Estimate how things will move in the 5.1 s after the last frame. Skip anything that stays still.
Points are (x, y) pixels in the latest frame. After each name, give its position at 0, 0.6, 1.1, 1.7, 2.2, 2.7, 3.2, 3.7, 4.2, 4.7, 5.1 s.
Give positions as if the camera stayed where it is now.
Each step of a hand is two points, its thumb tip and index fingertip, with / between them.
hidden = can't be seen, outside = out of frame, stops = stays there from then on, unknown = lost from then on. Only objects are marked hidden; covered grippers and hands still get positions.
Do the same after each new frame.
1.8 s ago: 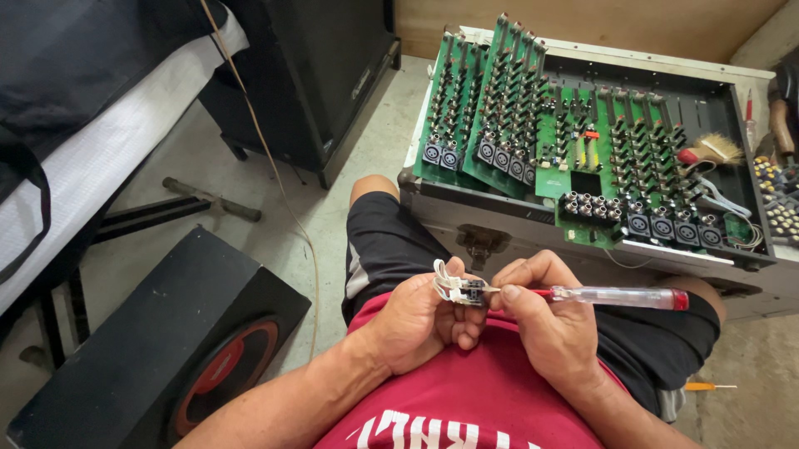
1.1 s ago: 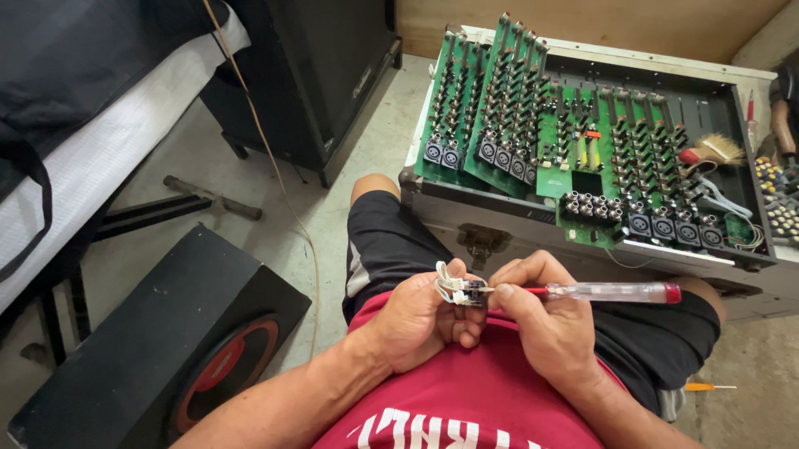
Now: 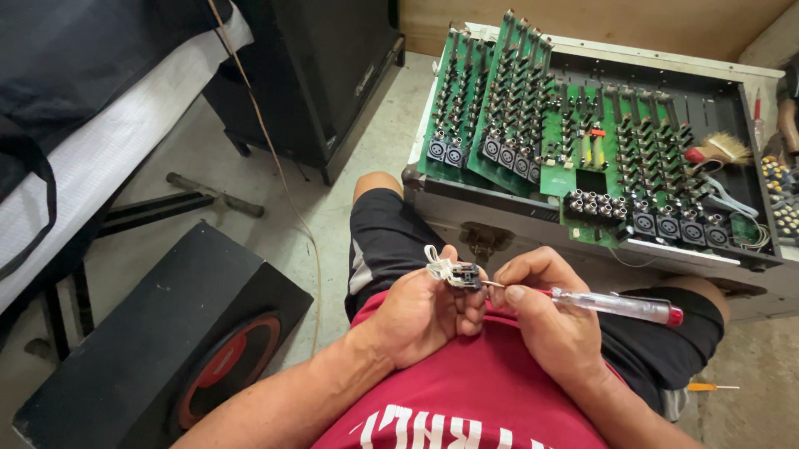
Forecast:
small black connector with white wires: (457, 273) (461, 277) (463, 280) (459, 273) (459, 274) (455, 272) (461, 286) (466, 289) (466, 285) (459, 277) (459, 276)
clear tester screwdriver with red cap: (584, 301) (582, 301) (583, 283) (580, 286) (577, 287) (573, 288) (581, 284) (576, 286) (583, 287) (578, 283) (576, 276)
left hand: (455, 257)/(478, 279) (452, 250)/(480, 279) (451, 250)/(480, 276) (454, 259)/(477, 276) (453, 259)/(477, 279) (445, 251)/(474, 277) (451, 258)/(480, 266) (456, 261)/(477, 259) (453, 258)/(475, 257) (444, 249)/(475, 260) (445, 249)/(479, 269)

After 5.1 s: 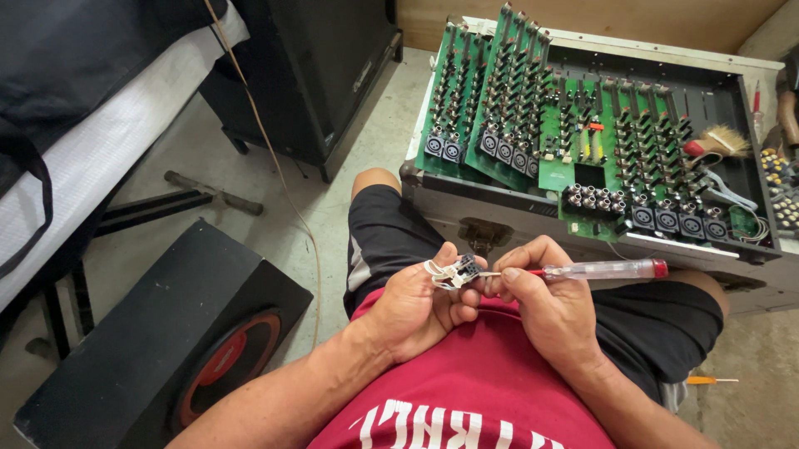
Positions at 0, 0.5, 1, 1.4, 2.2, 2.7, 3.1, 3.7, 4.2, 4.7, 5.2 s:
right hand: (510, 271)/(511, 269) (505, 272)/(507, 273) (503, 278)/(505, 277) (501, 279)/(503, 279) (501, 279)/(503, 281) (511, 274)/(514, 273) (508, 275)/(513, 277) (515, 277)/(519, 274) (510, 277)/(513, 278) (511, 278)/(514, 279) (497, 282)/(503, 283)

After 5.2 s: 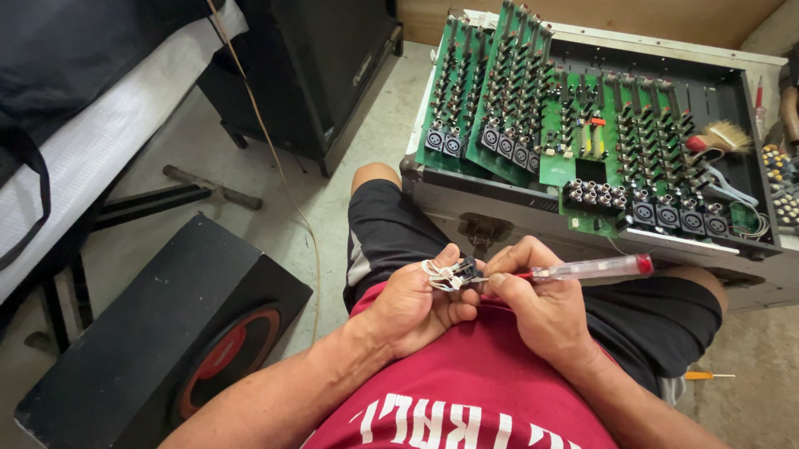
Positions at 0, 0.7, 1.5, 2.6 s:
small black connector with white wires: (454, 273) (460, 271) (473, 282) (476, 292)
clear tester screwdriver with red cap: (563, 272) (588, 268) (591, 280) (576, 351)
left hand: (445, 245)/(476, 268) (449, 243)/(481, 263) (449, 259)/(473, 250) (455, 266)/(482, 259)
right hand: (497, 277)/(502, 278) (528, 267)/(527, 260) (529, 264)/(527, 253) (518, 316)/(531, 302)

